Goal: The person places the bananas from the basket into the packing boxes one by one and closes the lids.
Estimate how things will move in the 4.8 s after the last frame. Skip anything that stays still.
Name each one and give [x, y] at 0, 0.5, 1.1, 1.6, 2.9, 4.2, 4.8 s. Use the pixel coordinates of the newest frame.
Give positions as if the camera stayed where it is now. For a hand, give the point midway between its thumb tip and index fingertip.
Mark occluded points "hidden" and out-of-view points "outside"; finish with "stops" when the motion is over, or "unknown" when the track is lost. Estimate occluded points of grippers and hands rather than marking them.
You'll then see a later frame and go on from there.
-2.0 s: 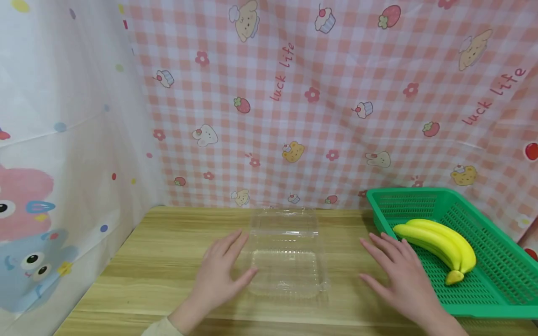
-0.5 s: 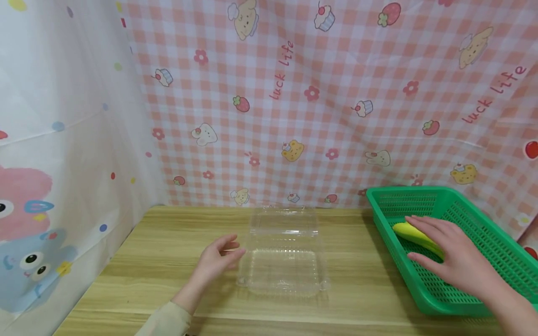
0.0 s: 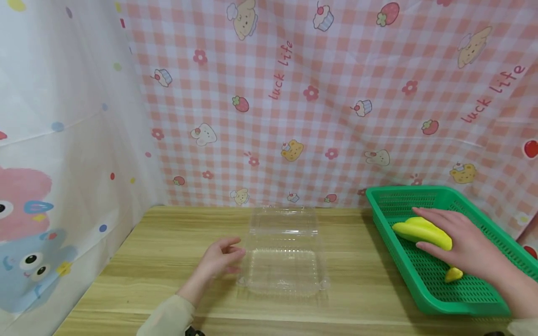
right hand: [406, 226] [413, 217] [415, 211] [406, 206] [399, 220] [403, 230] [405, 223]

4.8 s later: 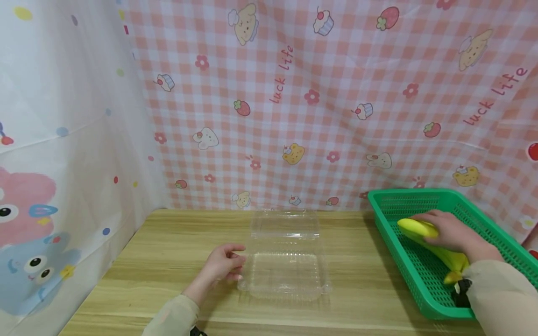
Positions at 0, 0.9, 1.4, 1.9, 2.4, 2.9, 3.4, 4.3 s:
yellow banana bunch: [442, 244] [443, 231] [436, 223] [409, 220] [375, 222] [341, 229] [318, 237] [297, 247]
right hand: [408, 226] [415, 209] [407, 202] [381, 200] [347, 206] [315, 216] [294, 225] [275, 239]

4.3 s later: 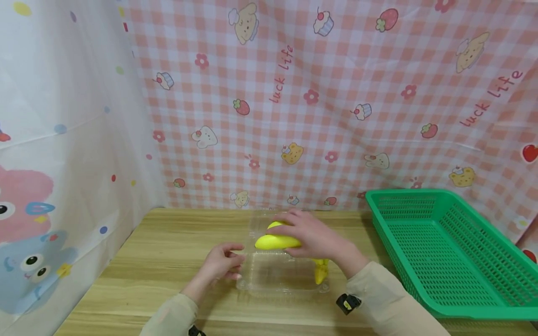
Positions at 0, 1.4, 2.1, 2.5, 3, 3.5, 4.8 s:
yellow banana bunch: [296, 245] [286, 261] stops
right hand: [274, 238] [264, 259] [263, 263] [263, 263] [270, 255] [282, 248] [315, 230]

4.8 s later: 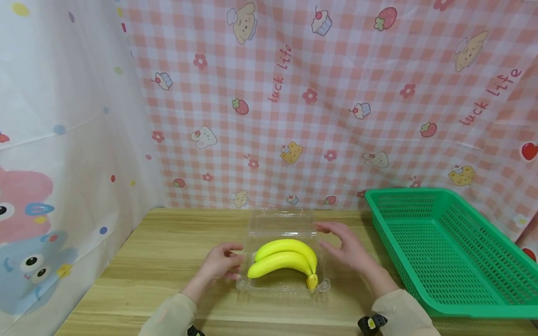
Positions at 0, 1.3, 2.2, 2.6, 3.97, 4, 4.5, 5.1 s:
left hand: [244, 249] [243, 222] [245, 218] [246, 214] [244, 215] [244, 215] [243, 224] [242, 238]
right hand: [314, 230] [321, 219] [318, 217] [317, 213] [319, 213] [319, 214] [320, 225] [321, 240]

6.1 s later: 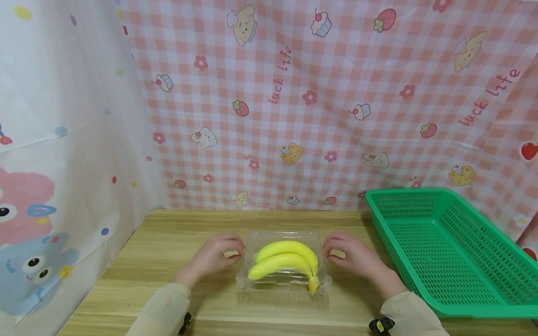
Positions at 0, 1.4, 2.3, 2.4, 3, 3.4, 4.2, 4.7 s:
left hand: [242, 253] [240, 253] [236, 258] [236, 259] [241, 265] [242, 272] stops
right hand: [323, 253] [325, 255] [326, 255] [326, 257] [323, 265] [320, 272] stops

